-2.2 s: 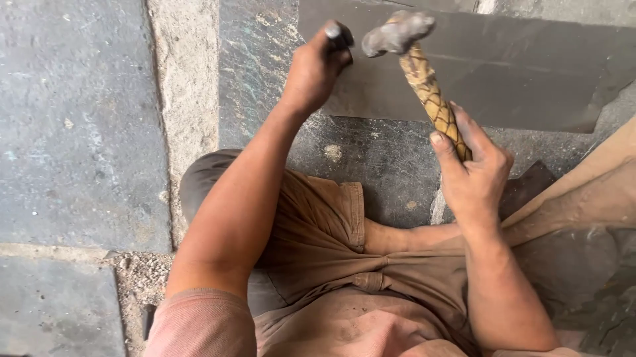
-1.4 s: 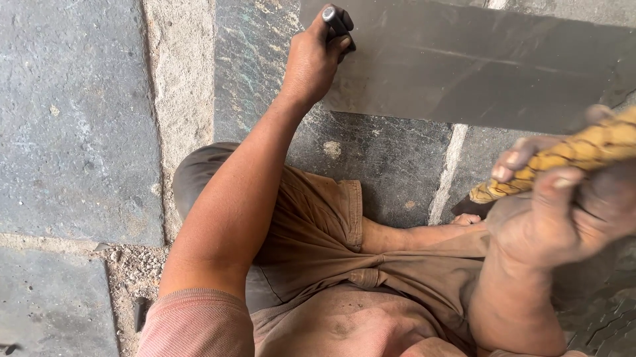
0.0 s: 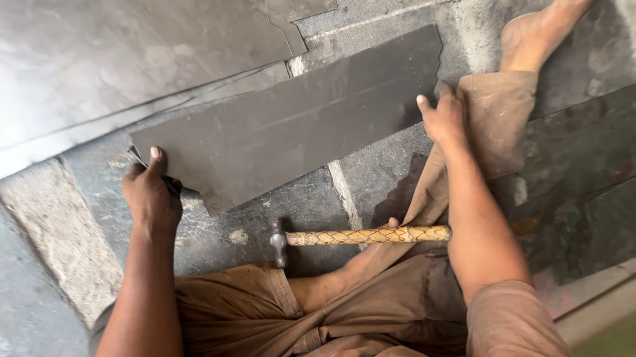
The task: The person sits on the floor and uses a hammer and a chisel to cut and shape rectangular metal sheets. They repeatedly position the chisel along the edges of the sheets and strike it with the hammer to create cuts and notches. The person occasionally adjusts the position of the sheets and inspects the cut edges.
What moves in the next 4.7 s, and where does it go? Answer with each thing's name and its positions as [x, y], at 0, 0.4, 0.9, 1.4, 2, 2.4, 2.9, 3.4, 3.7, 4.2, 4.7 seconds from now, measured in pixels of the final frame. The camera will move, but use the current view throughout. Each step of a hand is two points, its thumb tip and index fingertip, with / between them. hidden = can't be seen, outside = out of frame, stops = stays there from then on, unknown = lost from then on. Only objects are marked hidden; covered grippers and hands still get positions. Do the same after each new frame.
ball-peen hammer with yellow patterned handle: [353, 237] [353, 237] [353, 237] [353, 237] [353, 237] [353, 237] [301, 172] [294, 157] [294, 160] [302, 167] [304, 173]
short dark steel chisel: [149, 169] [144, 174] hidden hidden outside [128, 157] [205, 186] stops
long metal sheet with notched ends: [296, 124] [312, 104] [298, 127] [290, 137] [209, 159] [93, 223] stops
left hand: [156, 147]/[162, 152] [110, 146]/[121, 131] [9, 176]/[84, 120] [42, 166]/[102, 146] outside [147, 151]/[131, 144] [229, 212]/[203, 148] stops
right hand: [415, 91]/[439, 72] [470, 49]/[465, 58] [513, 51]/[486, 87] [484, 58]/[460, 73] [373, 118]/[369, 116] [327, 269]/[317, 232] [317, 194]/[314, 163] [311, 172]/[297, 146] [315, 175]/[297, 149] [319, 184]/[304, 160] [325, 188]/[306, 163]

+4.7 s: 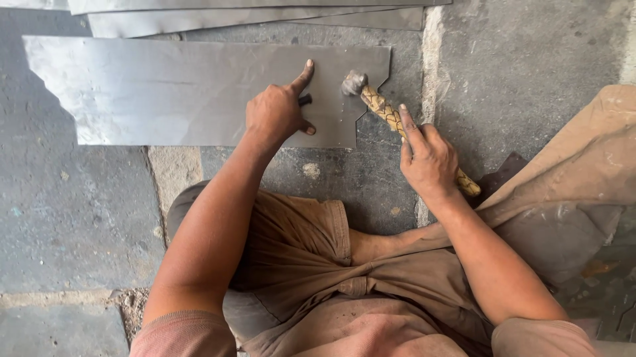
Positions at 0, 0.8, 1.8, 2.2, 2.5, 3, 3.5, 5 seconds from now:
ball-peen hammer with yellow patterned handle: [395, 121] [395, 138] [403, 166] [402, 152] [407, 125] [453, 132] [500, 165] [555, 176]
short dark steel chisel: [302, 100] [302, 102] [303, 102] [303, 102] [302, 100] [302, 67] [288, 49] [335, 85]
left hand: [313, 136]/[313, 66] [312, 137]/[313, 65] [312, 139]/[311, 65] [312, 129]/[311, 64] [312, 129]/[313, 64] [315, 61]/[319, 78] [306, 55]/[297, 44] [346, 96]/[341, 86]
right hand: [408, 144]/[406, 109] [407, 154]/[403, 123] [410, 172]/[398, 148] [410, 160]/[403, 135] [412, 143]/[414, 113] [428, 155]/[440, 143] [432, 135]/[426, 138] [532, 192]/[481, 169]

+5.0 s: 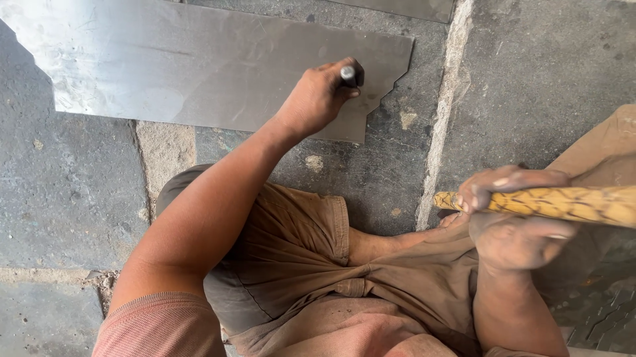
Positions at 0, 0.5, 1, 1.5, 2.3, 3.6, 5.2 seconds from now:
ball-peen hammer with yellow patterned handle: [576, 203] [437, 114] [547, 159] [458, 126] [416, 111] hidden [456, 132]
short dark steel chisel: [348, 75] [342, 60] [347, 60] [366, 76] [330, 46] [379, 203] [379, 203]
long metal sheet with notched ends: [211, 67] [211, 67] [211, 67] [211, 67] [211, 67] [209, 47] [243, 107]
left hand: [359, 89]/[355, 78] [355, 75]/[347, 63] [358, 71]/[350, 62] [364, 81]/[367, 63] [341, 51]/[322, 44] outside [53, 116]/outside
right hand: [555, 220]/[500, 187] [441, 151]/[444, 161] [547, 195]/[500, 170] [462, 154]/[465, 151] [413, 127]/[435, 141] [383, 49]/[395, 20] [405, 143]/[461, 121]

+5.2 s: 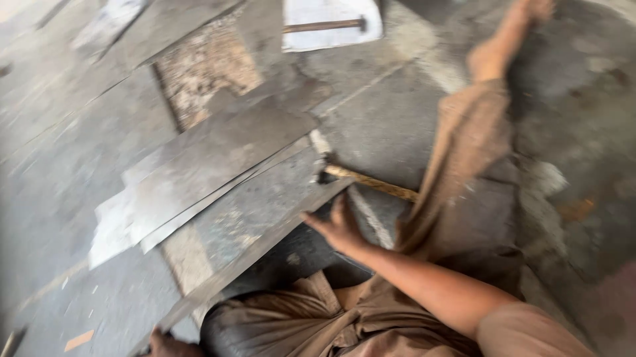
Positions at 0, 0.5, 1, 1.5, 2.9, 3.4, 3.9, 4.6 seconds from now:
short dark steel chisel: [357, 259] [357, 259] [357, 259] [357, 259] [357, 259] [357, 259] [357, 259] [365, 247]
long metal sheet with notched ends: [248, 260] [269, 246] [259, 253] [264, 265] [478, 112] hidden hidden hidden
right hand: [306, 212]/[345, 180] [304, 223]/[324, 203] [311, 219]/[339, 188] [322, 214]/[347, 185] [574, 154]/[594, 135] outside [366, 186]/[372, 162] [312, 134]/[309, 116]

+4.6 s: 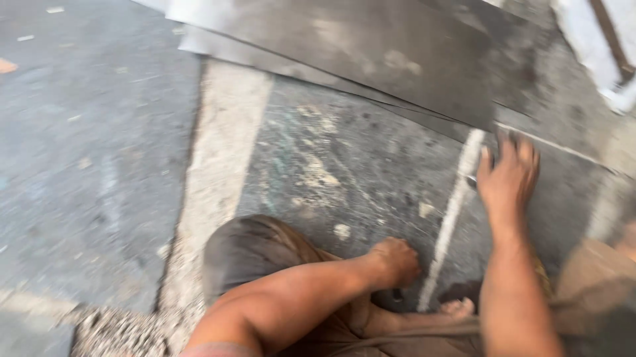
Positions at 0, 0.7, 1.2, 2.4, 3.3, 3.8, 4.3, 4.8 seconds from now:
short dark steel chisel: [399, 283] [414, 203] [308, 86] [197, 200] hidden hidden [97, 228] hidden
long smudged metal sheet with notched ends: [343, 45] [326, 41] [328, 164] [314, 163] [316, 165] [319, 175] [308, 185] [311, 175]
left hand: [411, 276]/[401, 273] [439, 160]/[444, 149] [337, 82]/[321, 73] [151, 146]/[152, 139] [176, 165]/[132, 169] [180, 175]/[130, 158] [177, 199]/[133, 195] [165, 187]/[117, 171]
right hand: [480, 150]/[501, 131] [383, 129]/[408, 83] [369, 234]/[384, 195] [390, 242]/[411, 198] [387, 246]/[409, 202] [387, 249]/[407, 207] [405, 250]/[447, 209] [410, 241]/[447, 214]

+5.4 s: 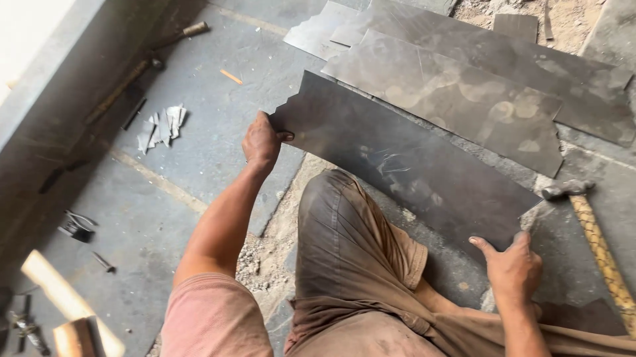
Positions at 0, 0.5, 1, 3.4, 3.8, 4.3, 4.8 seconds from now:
ball-peen hammer with yellow patterned handle: [601, 253] [601, 253] [601, 253] [622, 235] [466, 289] [456, 330] [456, 330]
short dark steel chisel: hidden hidden [264, 187] [217, 197] [382, 194] [381, 202] hidden
long smudged metal sheet with notched ends: [402, 164] [398, 174] [374, 167] stops
left hand: [291, 133]/[269, 122] [297, 158]/[277, 145] [270, 184]/[265, 184] [236, 193]/[231, 195] [439, 202]/[443, 175] [411, 230]/[450, 193] [396, 199]/[423, 161]
right hand: [471, 241]/[512, 245] [491, 238]/[521, 224] [529, 226]/[563, 214] [597, 277]/[628, 280] [479, 346]/[504, 337] [459, 280]/[487, 261] [473, 240]/[480, 227]

